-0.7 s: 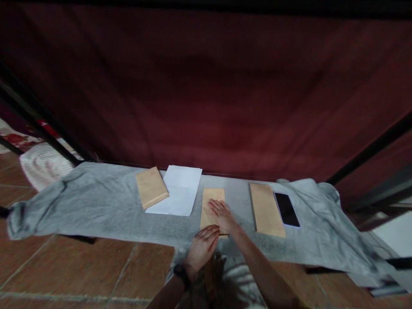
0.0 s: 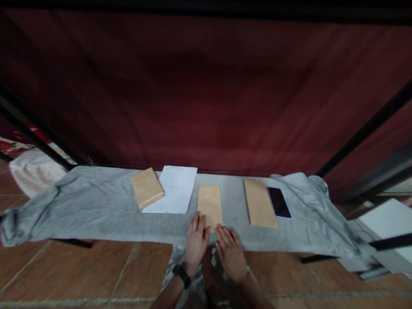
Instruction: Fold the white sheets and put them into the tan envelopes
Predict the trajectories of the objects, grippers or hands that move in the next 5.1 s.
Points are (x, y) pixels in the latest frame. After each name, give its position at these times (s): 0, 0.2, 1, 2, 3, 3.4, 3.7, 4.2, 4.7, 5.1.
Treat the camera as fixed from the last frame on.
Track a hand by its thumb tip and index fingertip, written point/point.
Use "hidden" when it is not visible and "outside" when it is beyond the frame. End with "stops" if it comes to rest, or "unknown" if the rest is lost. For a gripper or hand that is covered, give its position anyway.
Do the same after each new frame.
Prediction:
tan envelope: (210, 208) (210, 208) (221, 199) (213, 205) stops
left hand: (206, 229)/(207, 218) (203, 230)/(200, 215) (216, 222)/(213, 211) (220, 206)/(220, 196) (225, 214)/(226, 203) (223, 233)/(228, 219) (220, 248)/(225, 231) (214, 251)/(217, 233) (221, 218)/(219, 205) (214, 204)/(211, 193)
right hand: (218, 244)/(214, 230) (218, 243)/(214, 229) (226, 223)/(220, 227) (218, 234)/(219, 220) (226, 232)/(220, 224) (228, 230)/(224, 221) (223, 227)/(220, 217) (217, 236)/(216, 220) (220, 237)/(219, 222) (219, 231)/(219, 219)

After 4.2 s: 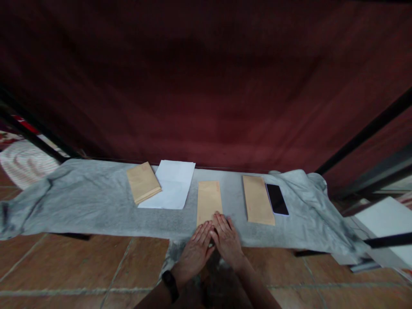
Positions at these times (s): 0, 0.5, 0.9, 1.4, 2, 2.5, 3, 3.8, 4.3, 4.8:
tan envelope: (209, 204) (209, 204) (210, 204) (210, 203) (210, 203) (209, 203) (209, 203) (210, 204) (213, 202) (257, 194)
left hand: (210, 247)/(213, 229) (217, 214)/(216, 202) (211, 200)/(208, 189) (207, 201)/(207, 190) (207, 199)/(207, 190) (209, 201)/(208, 192) (207, 224)/(212, 212) (197, 232)/(206, 223) (203, 231)/(212, 224) (205, 232)/(211, 224)
right hand: (213, 232)/(213, 217) (216, 233)/(216, 219) (215, 227)/(216, 215) (210, 199)/(210, 192) (211, 197)/(212, 190) (211, 224)/(212, 210) (212, 230)/(212, 216) (215, 236)/(217, 221) (224, 225)/(218, 212) (262, 212)/(263, 211)

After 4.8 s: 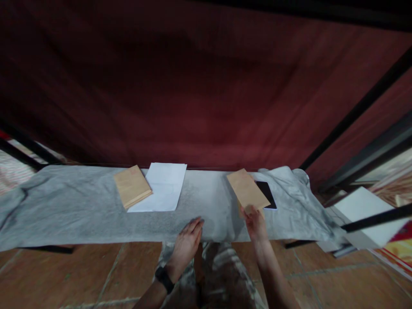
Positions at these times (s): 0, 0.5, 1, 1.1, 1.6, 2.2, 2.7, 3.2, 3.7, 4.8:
white paper sheet: (161, 186) (161, 186) (161, 186) (161, 186) (162, 186) (162, 187) (196, 206) (204, 207) stops
left hand: (199, 231)/(204, 223) (197, 236)/(204, 227) (187, 222)/(191, 213) (181, 217)/(183, 207) (174, 212)/(172, 206) (172, 214)/(179, 209) (211, 239)/(217, 234) (201, 227)/(198, 213) (202, 211)/(202, 199) (201, 185)/(200, 177)
right hand: (252, 207)/(253, 206) (248, 208)/(251, 210) (246, 214)/(247, 215) (248, 216)/(249, 215) (241, 222)/(239, 215) (235, 221)/(233, 220) (218, 219)/(219, 216) (224, 218)/(225, 210) (207, 210)/(206, 202) (205, 190)/(205, 183)

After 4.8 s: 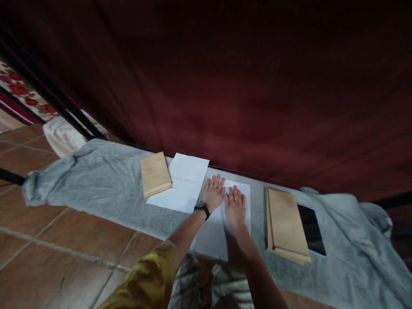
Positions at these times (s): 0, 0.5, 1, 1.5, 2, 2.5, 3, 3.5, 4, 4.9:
white paper sheet: (223, 215) (224, 216) (226, 219) (225, 222) (225, 223) (224, 224) (224, 223) (222, 226) (221, 235) (224, 227)
left hand: (224, 189)/(224, 180) (223, 188)/(221, 178) (226, 219)/(226, 205) (213, 239)/(211, 219) (220, 257)/(222, 236) (207, 257)/(207, 233) (197, 251)/(203, 233) (198, 244)/(203, 241) (196, 237)/(195, 241) (209, 225)/(214, 213)
right hand: (228, 198)/(230, 189) (233, 222)/(242, 209) (231, 234)/(239, 220) (238, 242)/(245, 226) (232, 245)/(236, 228) (237, 251)/(242, 233) (243, 255)/(248, 237) (250, 256)/(246, 241) (249, 252)/(245, 243) (238, 232)/(238, 219)

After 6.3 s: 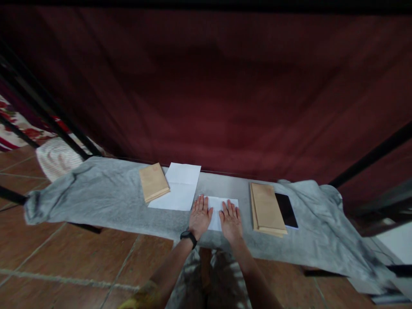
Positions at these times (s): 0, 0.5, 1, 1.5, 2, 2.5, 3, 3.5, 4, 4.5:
left hand: (210, 210)/(207, 198) (224, 213)/(223, 202) (219, 200)/(219, 191) (215, 219)/(214, 206) (209, 222)/(205, 208) (209, 222)/(205, 208) (209, 222)/(205, 208) (209, 222)/(205, 209) (224, 220)/(223, 207) (213, 211)/(210, 199)
right hand: (222, 214)/(224, 204) (228, 214)/(231, 204) (229, 214)/(231, 203) (229, 214)/(231, 203) (227, 214)/(233, 205) (217, 208)/(220, 198) (231, 210)/(236, 200) (221, 220)/(224, 209) (227, 223)/(228, 211) (225, 222)/(228, 210)

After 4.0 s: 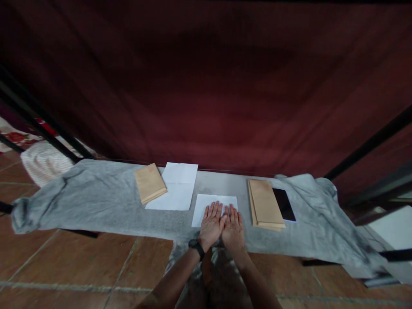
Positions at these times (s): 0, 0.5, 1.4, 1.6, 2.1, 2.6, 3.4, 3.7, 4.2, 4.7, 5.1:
left hand: (223, 217)/(221, 205) (212, 209)/(208, 198) (201, 220)/(198, 210) (207, 219)/(205, 209) (211, 224)/(205, 209) (198, 218)/(198, 203) (210, 211)/(205, 200) (222, 210)/(218, 199) (209, 209)/(205, 198) stops
right hand: (226, 221)/(226, 208) (223, 219)/(227, 207) (221, 225)/(223, 212) (215, 228)/(217, 213) (230, 217)/(227, 215) (221, 217)/(219, 211) (226, 208)/(229, 198) (226, 210)/(228, 199) (222, 207)/(224, 197) (219, 207)/(223, 196) (226, 213)/(231, 202)

